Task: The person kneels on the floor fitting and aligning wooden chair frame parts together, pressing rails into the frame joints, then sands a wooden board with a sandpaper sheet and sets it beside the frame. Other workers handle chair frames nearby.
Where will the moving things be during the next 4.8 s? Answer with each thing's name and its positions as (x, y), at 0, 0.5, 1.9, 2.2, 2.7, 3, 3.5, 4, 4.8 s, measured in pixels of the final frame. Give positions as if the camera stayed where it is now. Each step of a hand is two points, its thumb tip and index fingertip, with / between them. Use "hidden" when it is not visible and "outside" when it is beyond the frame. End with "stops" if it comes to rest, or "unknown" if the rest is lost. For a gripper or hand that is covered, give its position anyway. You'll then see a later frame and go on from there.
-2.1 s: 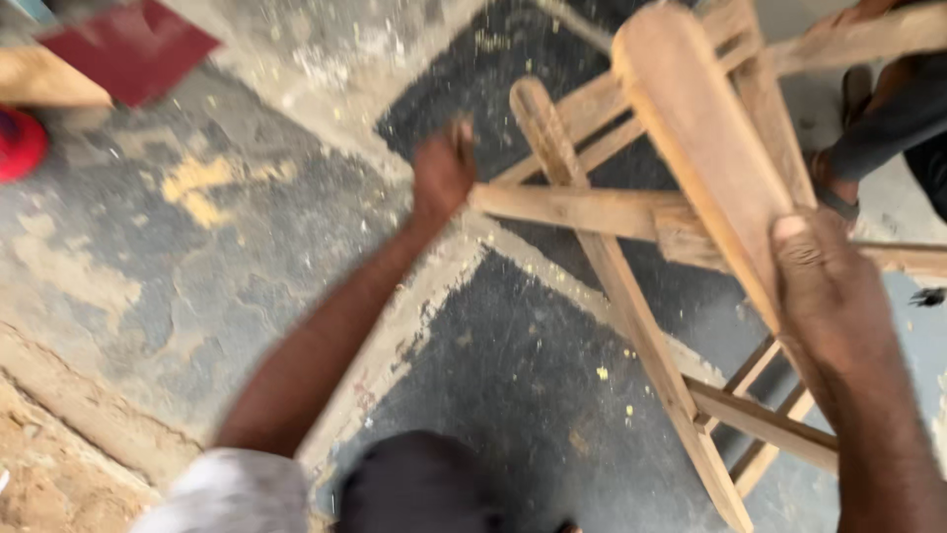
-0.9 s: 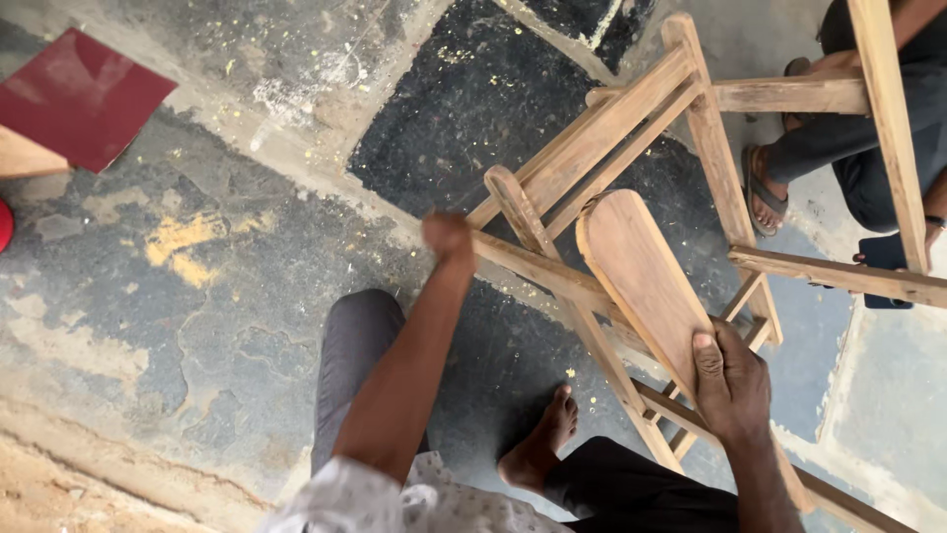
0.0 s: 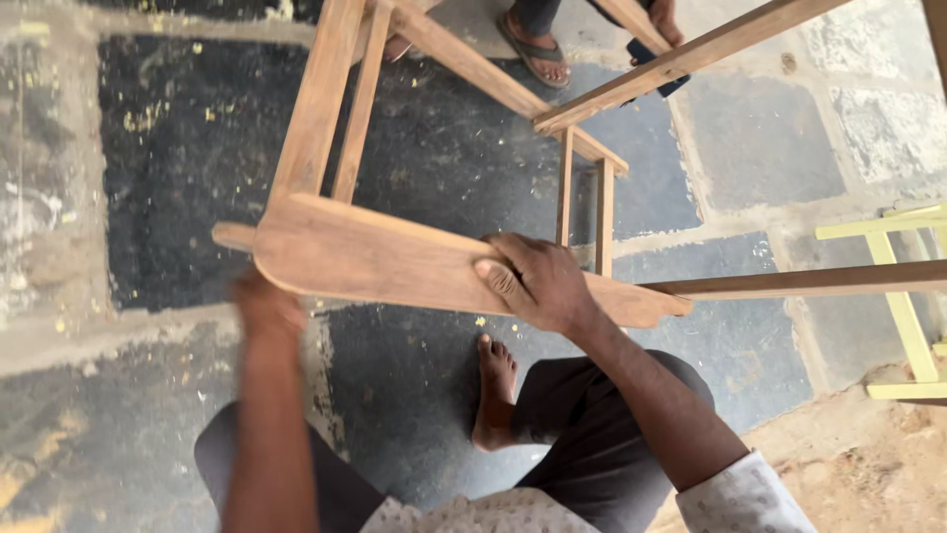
wooden chair frame: (466, 185) (443, 168) (425, 156) (429, 156) (433, 160) (429, 164) (432, 162) (451, 162) (486, 151)
small folded sandpaper piece: (291, 263) (267, 271) (322, 243) (289, 239) (235, 232) (200, 227) (306, 251) (243, 244) (196, 199)
left hand: (262, 245)/(284, 223) (279, 252)/(283, 246) (337, 234)/(324, 229) (309, 230)/(319, 229) (284, 224)/(286, 222) (228, 208)/(239, 209) (323, 245)/(318, 238) (249, 234)/(252, 237) (181, 215)/(172, 197)
right hand: (483, 267)/(491, 249) (490, 254)/(490, 244) (495, 230)/(501, 223) (496, 232)/(501, 221) (495, 235)/(499, 223) (492, 237)/(495, 222) (493, 241)/(497, 230) (492, 244)/(496, 231) (479, 252)/(485, 249)

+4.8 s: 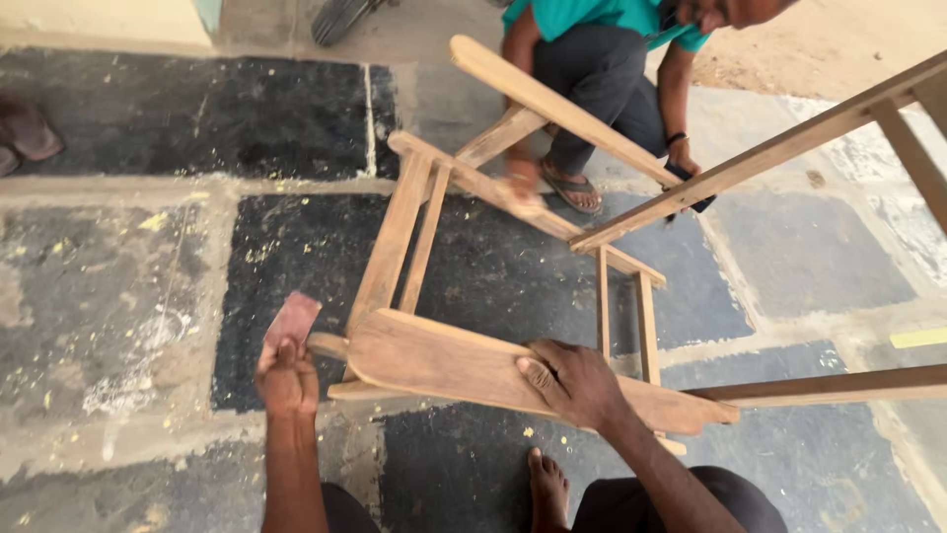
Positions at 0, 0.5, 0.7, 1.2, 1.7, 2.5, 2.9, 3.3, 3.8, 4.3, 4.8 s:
wooden chair frame: (525, 274) (524, 276) (531, 274) (525, 267) (520, 273) (524, 276) (522, 270) (476, 277) stops
small folded sandpaper piece: (293, 321) (318, 332) (341, 390) (327, 331) (349, 388) hidden hidden (373, 381) (347, 387) (339, 385) (397, 380)
left hand: (280, 335)/(276, 320) (318, 354)/(321, 337) (358, 369)/(360, 359) (328, 347)/(329, 330) (356, 362)/(359, 351) (373, 387)/(368, 374) (372, 385)/(373, 366) (373, 380)/(375, 363) (341, 377)/(349, 365) (352, 368)/(356, 365) (403, 389)/(410, 377)
right hand: (523, 360)/(529, 357) (518, 362)/(527, 365) (518, 362)/(526, 365) (521, 361)/(527, 365) (524, 366)/(536, 367) (527, 366)/(534, 364) (541, 377)/(535, 349) (553, 343)/(561, 342) (557, 342)/(565, 341) (544, 343)/(552, 341) (538, 345)/(545, 339)

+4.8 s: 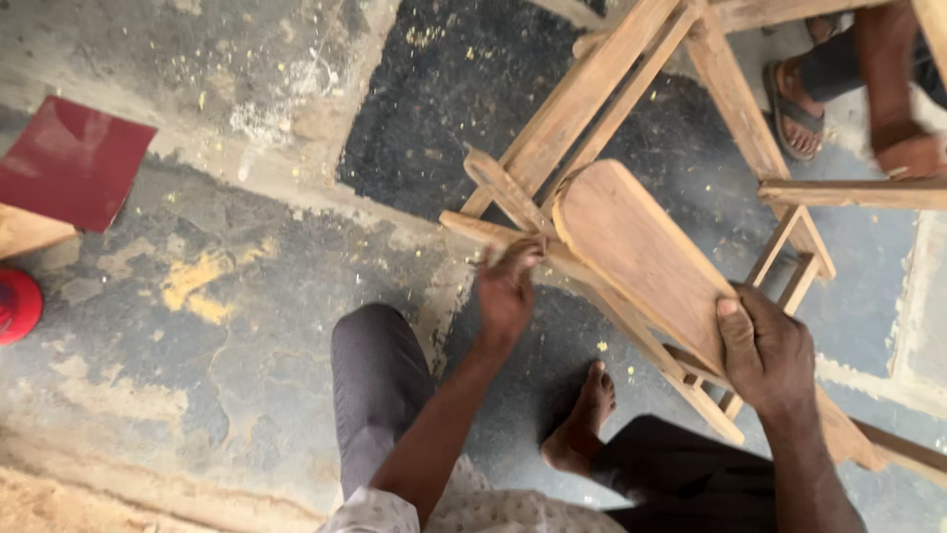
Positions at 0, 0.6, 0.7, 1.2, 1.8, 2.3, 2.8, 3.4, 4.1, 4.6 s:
wooden chair frame: (681, 192) (673, 195) (678, 188) (679, 195) (686, 197) (676, 198) (788, 211) (715, 255) (660, 245) (637, 237)
small folded sandpaper piece: (527, 249) (539, 254) (527, 239) (517, 243) (506, 248) (446, 177) hidden hidden (375, 254) (454, 244)
left hand: (529, 261)/(539, 252) (527, 262)/(549, 250) (513, 255)/(537, 245) (584, 295)/(602, 284) (517, 276)/(534, 258) (418, 174)/(430, 179) (652, 313)/(640, 295) (560, 370)/(561, 340) (549, 351)/(648, 311) (539, 246)/(540, 245)
right hand: (725, 299)/(723, 294) (724, 300)/(722, 294) (726, 300)/(725, 292) (731, 303)/(727, 299) (735, 300)/(729, 295) (732, 310)/(732, 302) (677, 338)/(682, 311) (599, 467)/(584, 459) (355, 256)/(369, 265) (454, 244)/(472, 259)

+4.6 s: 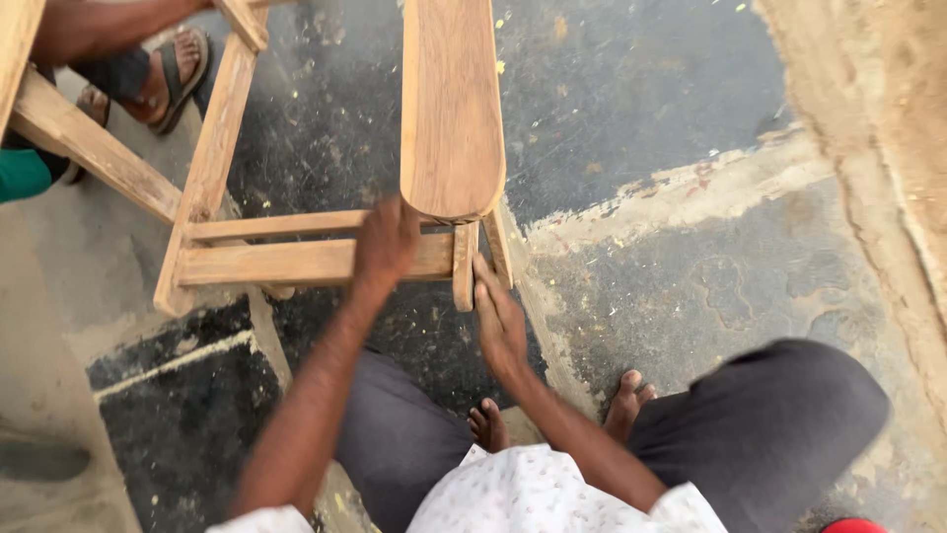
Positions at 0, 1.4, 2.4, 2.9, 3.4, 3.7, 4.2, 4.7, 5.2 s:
wooden chair frame: (340, 118) (328, 99) (329, 107) (326, 110) (333, 112) (331, 118) (337, 112) (316, 98) (332, 108)
small folded sandpaper piece: (479, 266) hidden hidden hidden (524, 212) (495, 206) (496, 201) (518, 240) (503, 240)
left hand: (422, 197)/(418, 195) (438, 211)/(431, 220) (443, 205)/(440, 219) (440, 210)/(428, 210) (438, 212)/(435, 221) (437, 214)/(431, 225) (440, 212)/(436, 224) (447, 201)/(446, 211) (456, 196)/(451, 210)
right hand: (481, 267)/(478, 241) (489, 231)/(486, 214) (497, 225)/(492, 199) (497, 226)/(493, 211) (528, 216)/(518, 199) (489, 236)/(481, 215) (496, 227)/(491, 209) (524, 232)/(518, 214) (507, 247)/(497, 227)

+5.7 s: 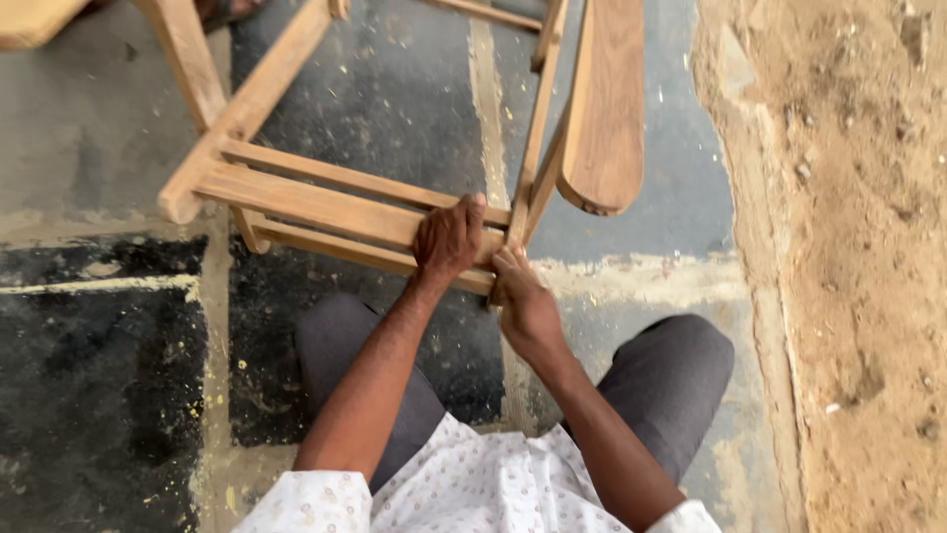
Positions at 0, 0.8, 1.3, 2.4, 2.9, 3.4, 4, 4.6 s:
wooden chair frame: (414, 96) (416, 70) (408, 70) (399, 103) (415, 92) (407, 85) (393, 106) (402, 101)
small folded sandpaper piece: (505, 264) hidden hidden (494, 222) hidden hidden hidden hidden
left hand: (479, 200)/(475, 206) (475, 178)/(474, 174) (484, 209)/(480, 201) (509, 223)/(495, 220) (528, 203)/(519, 210) (532, 195)/(525, 209) (498, 225)/(496, 226) (503, 235)/(500, 236)
right hand: (515, 274)/(507, 256) (503, 197)/(500, 187) (615, 220)/(616, 215) (551, 138)/(563, 105) (559, 138)/(561, 117) (555, 135)/(555, 120) stops

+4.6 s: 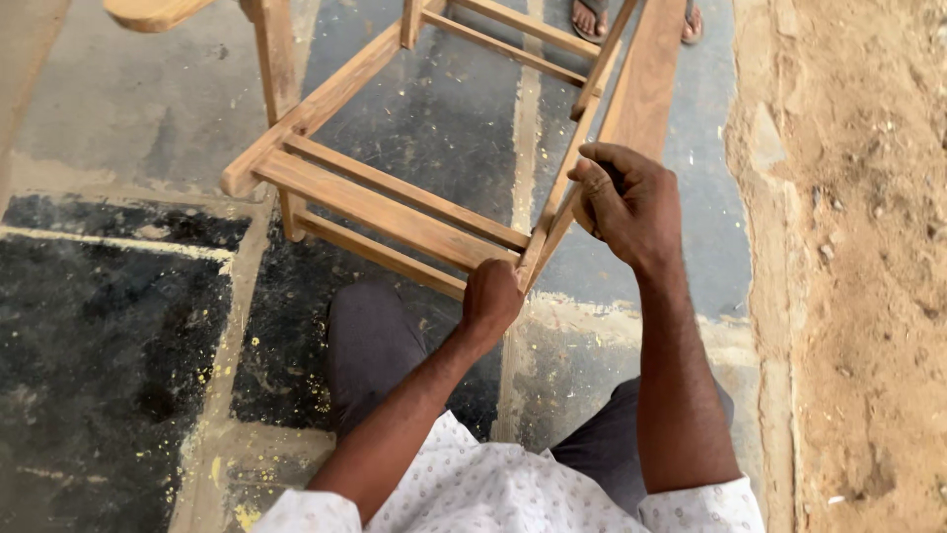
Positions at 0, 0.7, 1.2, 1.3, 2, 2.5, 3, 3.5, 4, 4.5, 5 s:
wooden chair frame: (451, 118) (445, 126) (446, 122) (449, 125) (450, 122) (432, 121) (454, 131) (441, 123) (462, 115) (445, 110) (440, 107)
small folded sandpaper piece: hidden (510, 237) (466, 221) (454, 217) (395, 184) (439, 195) (489, 208) (535, 243) (416, 191) (280, 130) (519, 218)
left hand: (523, 264)/(521, 265) (507, 253)/(502, 240) (492, 249)/(482, 233) (458, 238)/(455, 224) (389, 204)/(385, 196) (500, 248)/(497, 228) (484, 218)/(477, 205) (266, 138)/(269, 169) (260, 140)/(266, 168) (258, 142)/(272, 169) (266, 143)/(284, 172)
right hand: (583, 163)/(583, 152) (587, 167)/(590, 157) (585, 171)/(586, 164) (584, 171)/(583, 162) (585, 166)/(582, 172) (604, 181)/(606, 180) (491, 218)/(495, 215) (536, 246)/(541, 248) (292, 154)/(317, 148) (251, 137)/(276, 134) (504, 226)/(519, 228)

